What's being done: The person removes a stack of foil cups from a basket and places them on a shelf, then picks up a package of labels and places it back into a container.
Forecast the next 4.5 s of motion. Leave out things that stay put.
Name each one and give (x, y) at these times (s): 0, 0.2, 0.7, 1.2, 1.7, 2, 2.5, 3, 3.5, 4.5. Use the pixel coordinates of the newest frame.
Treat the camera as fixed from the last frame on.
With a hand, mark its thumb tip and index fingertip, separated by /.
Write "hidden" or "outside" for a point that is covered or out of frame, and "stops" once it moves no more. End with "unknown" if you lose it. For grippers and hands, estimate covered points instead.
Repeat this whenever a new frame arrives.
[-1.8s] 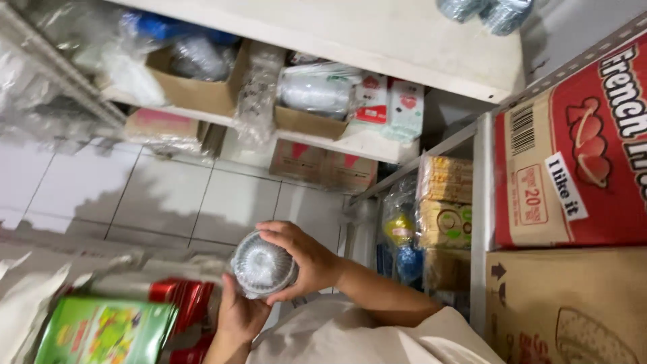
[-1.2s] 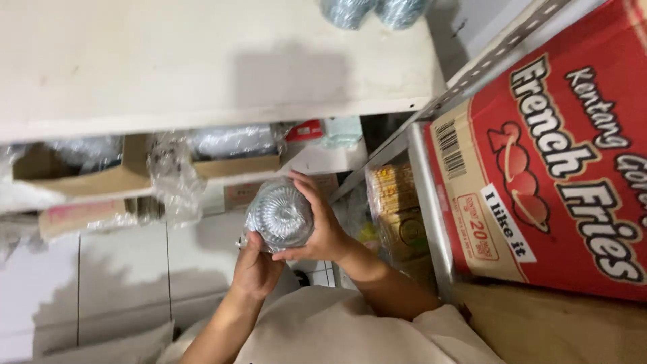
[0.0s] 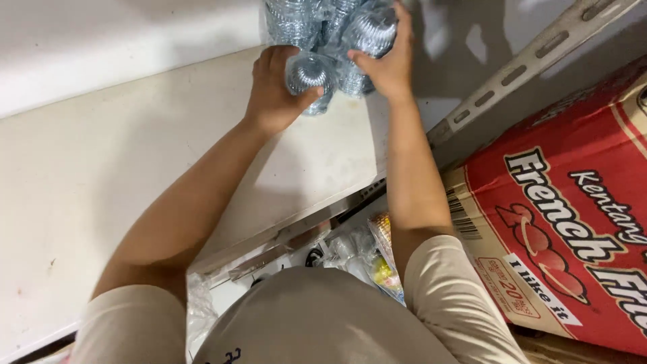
plastic-wrapped stack of foil cups: (370, 32) (361, 39) (342, 40) outside outside outside outside outside hidden hidden
left hand: (317, 96)/(293, 52) (320, 96)/(296, 47) (313, 95)/(285, 49) (287, 128)/(252, 80) (220, 184)/(208, 158) (206, 223)/(198, 205) (235, 316)/(223, 303) outside outside outside
right hand: (352, 52)/(396, 2) (343, 61)/(378, 14) (325, 65)/(359, 17) (356, 74)/(387, 41) (364, 113)/(361, 89) (350, 130)/(342, 110) (326, 214)/(307, 201) (329, 347)/(308, 344) outside outside

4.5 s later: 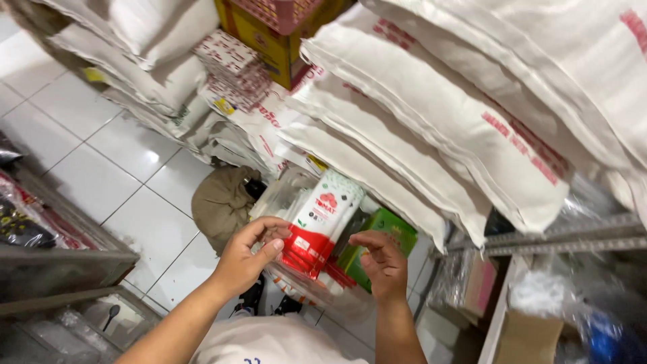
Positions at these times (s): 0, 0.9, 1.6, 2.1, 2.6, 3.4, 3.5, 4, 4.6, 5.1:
left hand: (279, 242)/(286, 227) (185, 111)/(195, 100) (143, 69)/(155, 60) (161, 48)/(171, 40) outside outside outside outside outside outside
right hand: (363, 256)/(360, 240) (264, 141)/(264, 129) (213, 105)/(213, 93) (232, 77)/(232, 68) outside outside outside outside outside outside

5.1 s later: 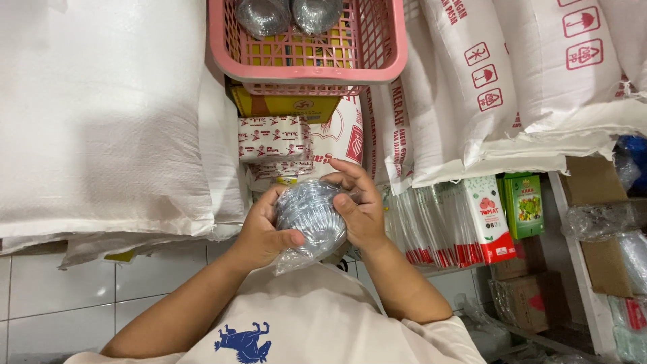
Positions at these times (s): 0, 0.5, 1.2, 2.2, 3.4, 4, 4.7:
plastic-wrapped stack of foil cups: (309, 218) (308, 214) (344, 254) (422, 304) outside (604, 335) (631, 337)
left hand: (297, 235)/(301, 193) (286, 226)/(296, 184) (315, 248)/(327, 216) (379, 284)/(386, 258) (474, 338)/(464, 331) (555, 311)/(530, 296) (570, 311)/(548, 292)
right hand: (338, 199)/(333, 164) (347, 195)/(335, 162) (363, 212)/(350, 187) (389, 322)/(409, 286) (505, 361)/(507, 330) (585, 314)/(573, 295) (613, 322)/(594, 298)

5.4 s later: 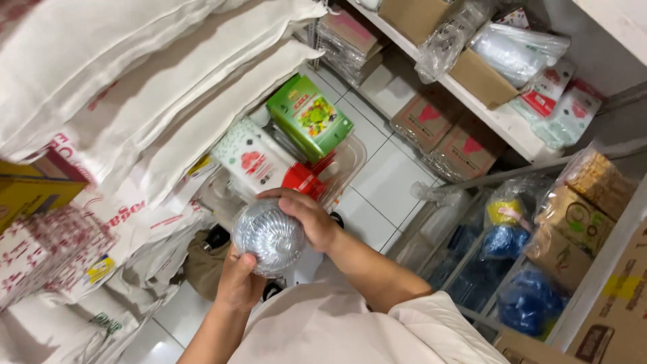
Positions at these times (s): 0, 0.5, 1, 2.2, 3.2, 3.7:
plastic-wrapped stack of foil cups: (268, 237) (401, 141) (457, 88) outside outside outside
left hand: (249, 254)/(264, 220) (378, 149)/(378, 141) (411, 111)/(409, 113) outside outside outside
right hand: (283, 203)/(262, 198) (399, 109)/(378, 114) (462, 116)/(470, 59) outside outside outside

